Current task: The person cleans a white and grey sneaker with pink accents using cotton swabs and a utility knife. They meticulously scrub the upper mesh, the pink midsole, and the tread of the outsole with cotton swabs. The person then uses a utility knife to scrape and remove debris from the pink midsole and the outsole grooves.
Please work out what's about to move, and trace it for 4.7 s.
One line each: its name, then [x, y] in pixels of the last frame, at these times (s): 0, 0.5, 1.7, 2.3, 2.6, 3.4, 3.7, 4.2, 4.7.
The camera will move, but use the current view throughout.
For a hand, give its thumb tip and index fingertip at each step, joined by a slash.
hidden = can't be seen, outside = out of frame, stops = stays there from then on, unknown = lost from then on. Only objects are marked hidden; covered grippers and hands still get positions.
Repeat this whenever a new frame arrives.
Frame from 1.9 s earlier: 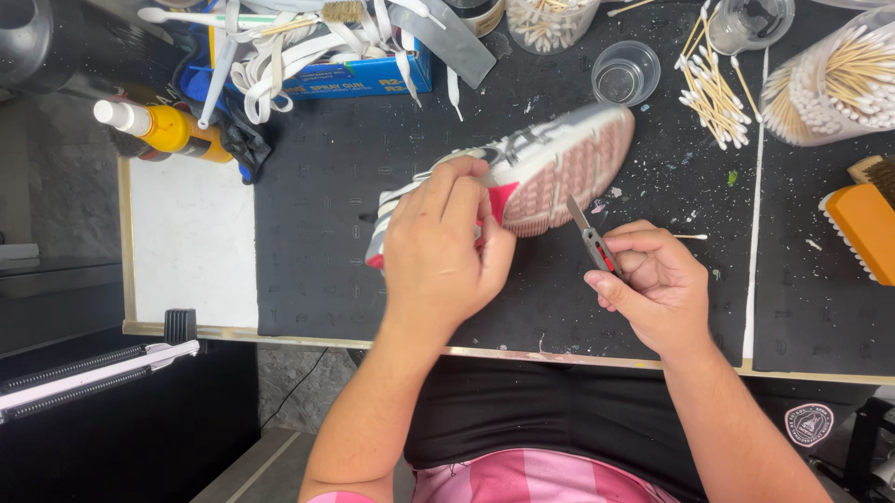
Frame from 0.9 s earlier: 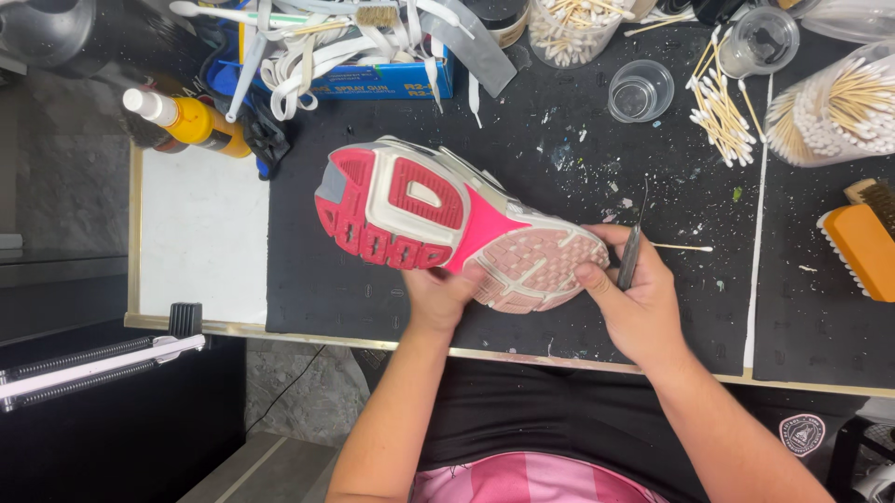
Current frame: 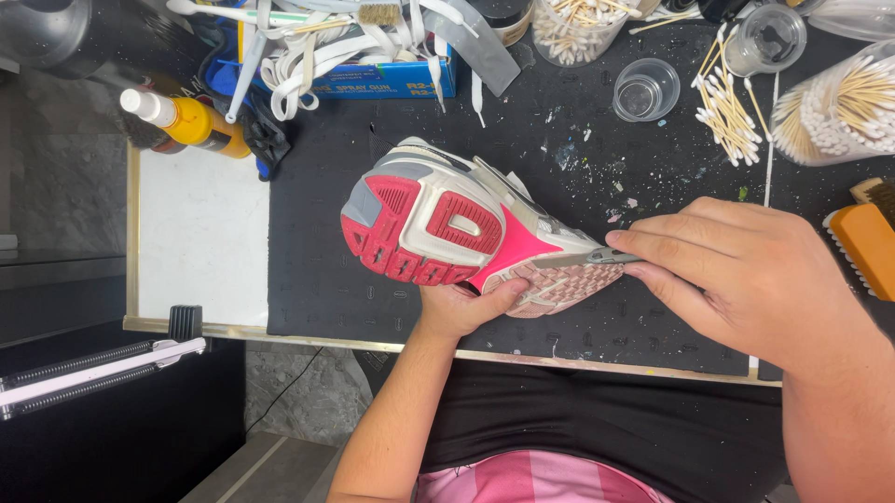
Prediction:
grey and red utility knife: [629, 256] [629, 255] [608, 256] [612, 253] [590, 254] [598, 255] [620, 252] [627, 250] [635, 250]
right hand: [636, 270]/[621, 241] [639, 266]/[624, 240] [625, 266]/[604, 241] [633, 257]/[614, 235] [615, 263]/[592, 236] [623, 266]/[600, 237] [639, 258]/[619, 231] [644, 256]/[629, 231] [646, 257]/[634, 230]

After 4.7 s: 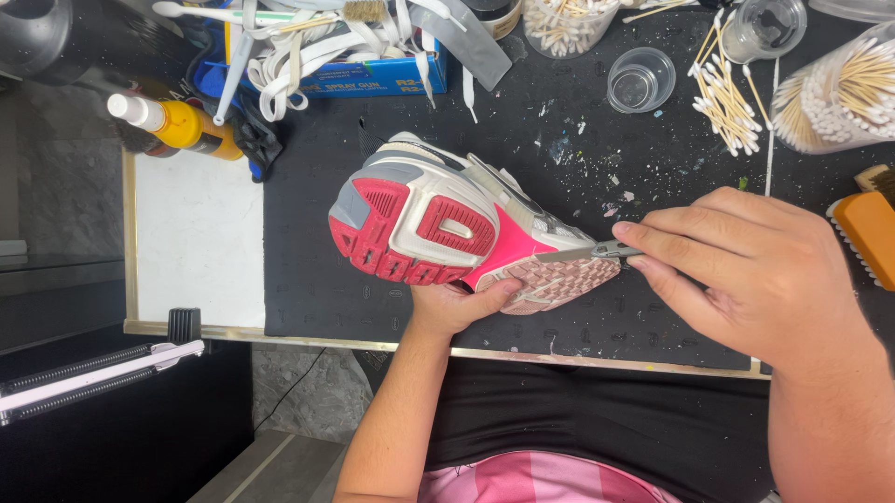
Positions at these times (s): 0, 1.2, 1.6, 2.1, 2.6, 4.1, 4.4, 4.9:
grey and red utility knife: [626, 249] [623, 251] [614, 250] [601, 252] [606, 250] [605, 253] [562, 241] [577, 247]
right hand: [638, 256]/[625, 228] [640, 261]/[624, 236] [632, 258]/[618, 231] [622, 262]/[604, 235] [624, 258]/[609, 231] [587, 265]/[582, 233] [588, 256]/[532, 216] [596, 263]/[545, 229]

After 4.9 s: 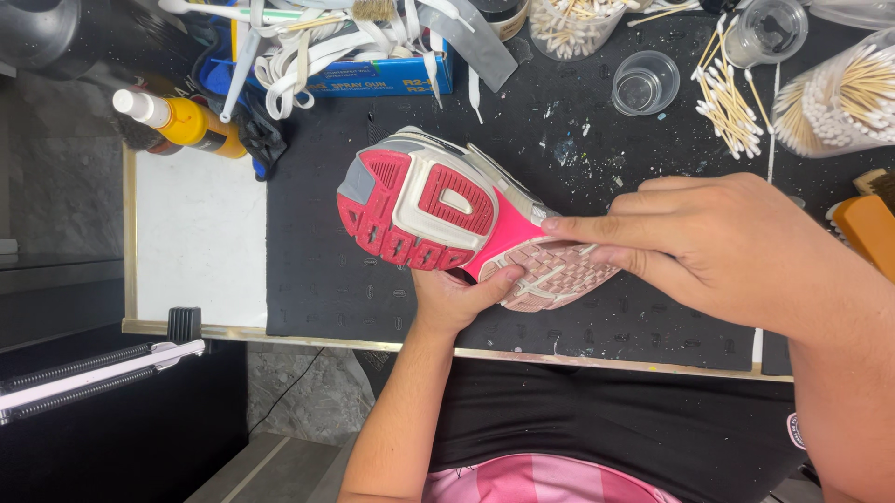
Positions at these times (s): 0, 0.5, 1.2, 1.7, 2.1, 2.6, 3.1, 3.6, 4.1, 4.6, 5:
right hand: [603, 260]/[552, 225] [598, 255]/[548, 224] [593, 262]/[539, 233] [589, 261]/[536, 233] [585, 253]/[530, 223] [601, 261]/[542, 237] [586, 263]/[570, 238] [585, 256]/[569, 238] [587, 257]/[574, 240] [589, 258]/[586, 245] [594, 253]/[599, 246]

